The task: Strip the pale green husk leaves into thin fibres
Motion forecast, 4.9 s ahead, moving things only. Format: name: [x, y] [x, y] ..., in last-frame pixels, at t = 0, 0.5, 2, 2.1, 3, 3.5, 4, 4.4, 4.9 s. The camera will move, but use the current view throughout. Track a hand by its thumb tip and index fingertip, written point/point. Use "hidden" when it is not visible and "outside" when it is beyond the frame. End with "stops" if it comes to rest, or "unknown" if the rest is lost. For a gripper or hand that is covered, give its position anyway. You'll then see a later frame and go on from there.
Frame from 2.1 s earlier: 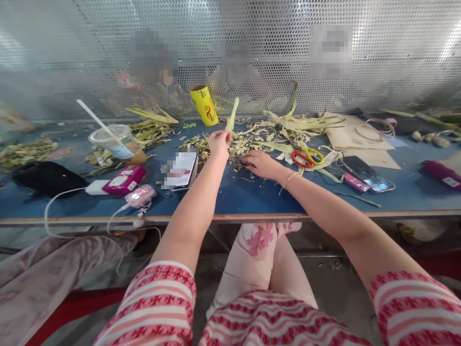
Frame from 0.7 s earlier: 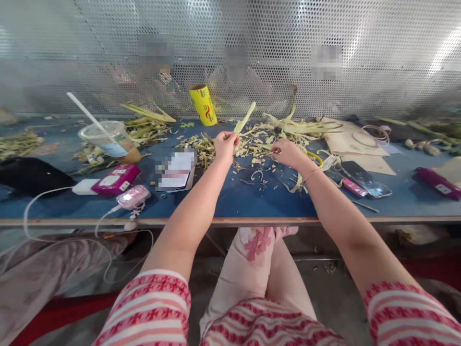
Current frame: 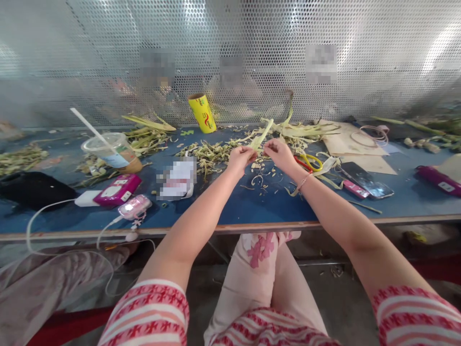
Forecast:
pale green husk leaf: [261, 137] [259, 154] [257, 150] [257, 150] [264, 146] [260, 153] [260, 154] [259, 154] [263, 153]
left hand: [255, 150]/[252, 150] [260, 156]/[262, 155] [259, 153]/[258, 153] [259, 154]/[258, 154] [258, 157]/[260, 158] [256, 154]/[256, 153] [258, 153]/[260, 154] [258, 153]/[259, 156] [256, 150]/[257, 151]
right hand: [265, 149]/[265, 148] [263, 157]/[263, 158] [260, 152]/[255, 154] [261, 152]/[255, 154] [263, 160]/[257, 158] [266, 157]/[258, 150] [266, 153]/[257, 153] [262, 154]/[255, 155] [269, 149]/[263, 150]

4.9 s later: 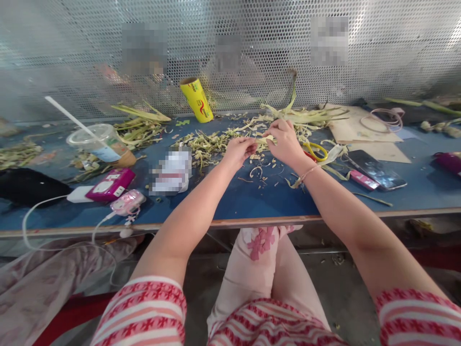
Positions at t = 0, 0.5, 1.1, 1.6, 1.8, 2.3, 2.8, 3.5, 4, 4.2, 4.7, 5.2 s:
pale green husk leaf: [262, 142] [263, 134] [261, 134] [260, 144] [262, 145] [261, 143] [261, 142] [260, 143] [259, 144] [259, 144] [255, 145] [254, 150]
right hand: [268, 138]/[262, 140] [256, 148]/[254, 147] [259, 148]/[257, 144] [263, 138]/[256, 142] [266, 137]/[258, 139] [264, 139]/[256, 141] [261, 140]/[256, 143] [260, 137]/[258, 142] [264, 145]/[264, 139] [262, 146]/[261, 144] [264, 150]/[261, 154] [263, 159]/[262, 162]

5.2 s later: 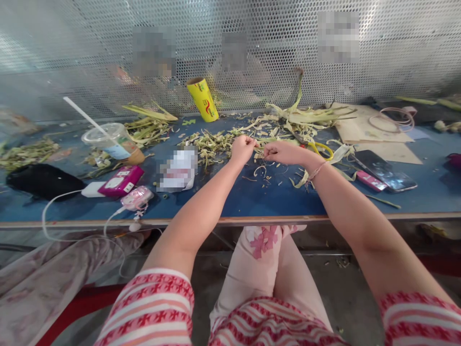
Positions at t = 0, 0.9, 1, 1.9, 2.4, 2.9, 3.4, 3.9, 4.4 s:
pale green husk leaf: [259, 149] [269, 140] [268, 141] [252, 141] [266, 149] [270, 148] [271, 149] [268, 148] [267, 147]
left hand: [254, 140]/[257, 146] [270, 137]/[266, 139] [268, 137]/[265, 138] [254, 133]/[251, 139] [267, 143]/[263, 142] [272, 142]/[267, 144] [273, 146]/[267, 149] [268, 139]/[266, 143] [269, 138]/[265, 140]
right hand: [268, 158]/[266, 161] [268, 146]/[270, 144] [267, 147]/[269, 145] [257, 152]/[265, 155] [271, 141]/[277, 147] [271, 138]/[272, 141] [268, 139]/[268, 140] stops

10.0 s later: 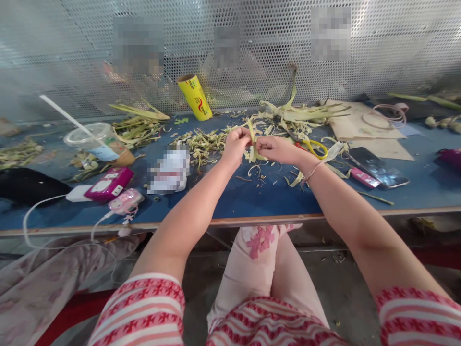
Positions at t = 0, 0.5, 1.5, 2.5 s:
pale green husk leaf: [253, 143] [268, 120] [238, 120] [244, 125]
red and yellow handled scissors: [312, 147] [312, 147] [312, 147] [312, 104]
left hand: [254, 134]/[248, 136] [256, 124]/[252, 129] [248, 130]/[241, 132] [238, 133]/[239, 128]
right hand: [261, 156]/[261, 155] [267, 123]/[265, 126] [303, 126]/[299, 130] [302, 119]/[315, 105]

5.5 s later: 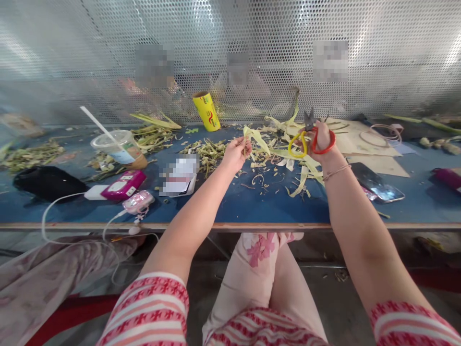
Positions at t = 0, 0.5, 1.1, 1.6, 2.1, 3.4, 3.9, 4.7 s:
pale green husk leaf: [255, 138] [257, 139] [259, 138] [259, 139] [259, 141] [263, 148] [264, 149] [256, 142]
red and yellow handled scissors: [310, 134] [285, 144] [282, 150] [280, 151] [282, 152] [283, 148] [283, 151] [279, 146]
left hand: [246, 142]/[246, 137] [246, 142]/[247, 138] [253, 145]/[250, 144] [255, 145]/[254, 145] [255, 144]/[255, 146] [255, 142]/[256, 138] [255, 141]/[253, 140] [252, 139]/[249, 131]
right hand: [317, 115]/[298, 129] [272, 146]/[276, 138] [273, 153]/[272, 146] [273, 154]/[271, 147] [280, 152]/[273, 147] [280, 151]/[273, 142] [283, 151]/[275, 143] [278, 150]/[272, 141]

